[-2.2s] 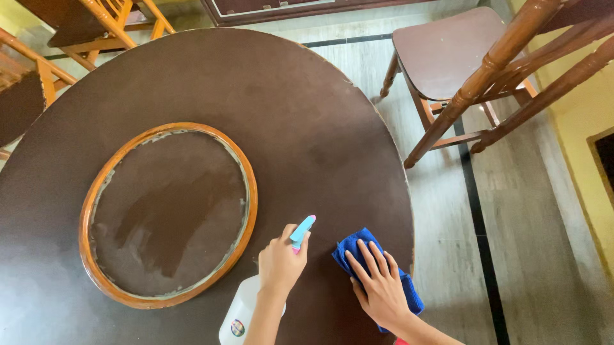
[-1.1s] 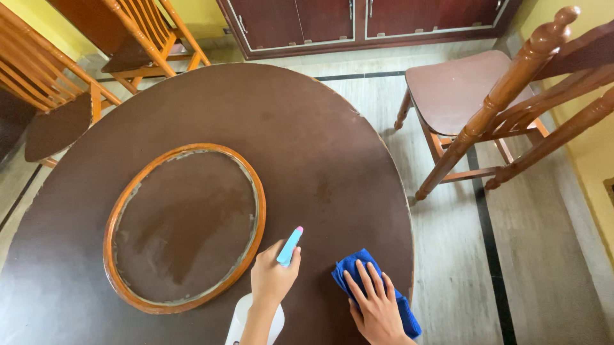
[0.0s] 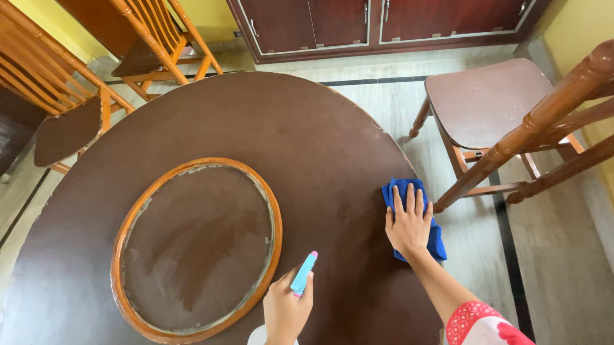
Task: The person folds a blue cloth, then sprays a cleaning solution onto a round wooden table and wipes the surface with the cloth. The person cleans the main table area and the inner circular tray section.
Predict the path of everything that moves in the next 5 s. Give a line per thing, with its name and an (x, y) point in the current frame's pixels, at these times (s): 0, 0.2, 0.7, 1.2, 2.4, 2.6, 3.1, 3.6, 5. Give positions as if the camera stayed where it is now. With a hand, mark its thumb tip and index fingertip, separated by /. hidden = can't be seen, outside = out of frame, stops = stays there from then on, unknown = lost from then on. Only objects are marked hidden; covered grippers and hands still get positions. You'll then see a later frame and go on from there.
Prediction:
blue cloth: (413, 218) (399, 214) (337, 232) (323, 284) (392, 265) (377, 278) (352, 310) (345, 260) (399, 178)
white spray bottle with blue nozzle: (281, 316) (280, 314) (278, 317) (277, 318) (275, 337) (273, 337) (271, 341) (273, 315) (309, 266)
left hand: (309, 274)/(307, 268) (308, 274)/(305, 267) (305, 277)/(303, 267) (303, 277)/(301, 268) (311, 283)/(309, 273) (309, 286)/(308, 275) (305, 286)/(304, 277) (295, 267)/(294, 257) (335, 210)/(332, 208)
right hand: (390, 209)/(397, 187) (375, 206)/(383, 185) (311, 238)/(308, 212) (298, 307)/(290, 275) (361, 265)/(367, 238) (345, 283)/(349, 253) (320, 324)/(311, 295) (334, 282)/(314, 270) (379, 182)/(377, 162)

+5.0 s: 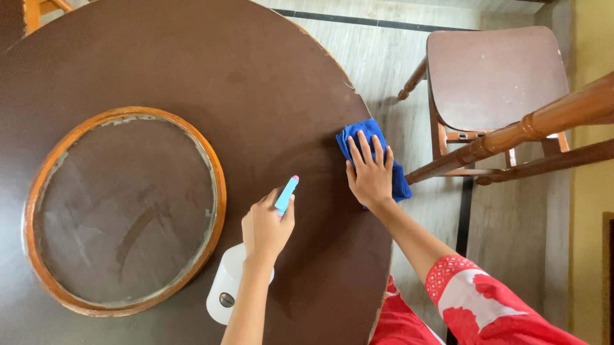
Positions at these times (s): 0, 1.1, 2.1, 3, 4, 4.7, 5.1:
blue cloth: (373, 161) (374, 207) (330, 151) (357, 206) (360, 136) (273, 180) (299, 221)
white spray bottle with blue nozzle: (251, 259) (252, 257) (257, 251) (240, 251) (243, 249) (232, 250) (228, 256)
left hand: (291, 197)/(288, 193) (301, 195)/(294, 202) (301, 199)/(297, 196) (280, 191)/(277, 190) (281, 193)/(278, 190) (261, 194)/(260, 188) (257, 197)/(256, 191)
right hand: (350, 163)/(352, 139) (349, 204)/(357, 179) (305, 148)/(308, 122) (330, 204)/(337, 177) (333, 129)/(341, 106) (249, 205)/(234, 178) (269, 252)/(255, 231)

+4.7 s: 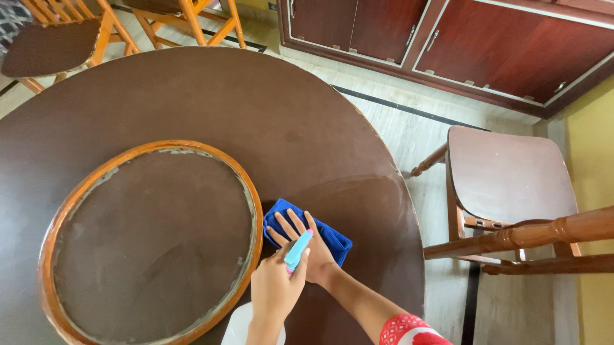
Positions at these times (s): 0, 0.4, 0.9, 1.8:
blue cloth: (307, 236) (326, 284) (336, 294) (335, 295)
right hand: (279, 257)/(271, 226) (291, 310)/(280, 285) (301, 318)/(292, 294) (298, 315)/(289, 293)

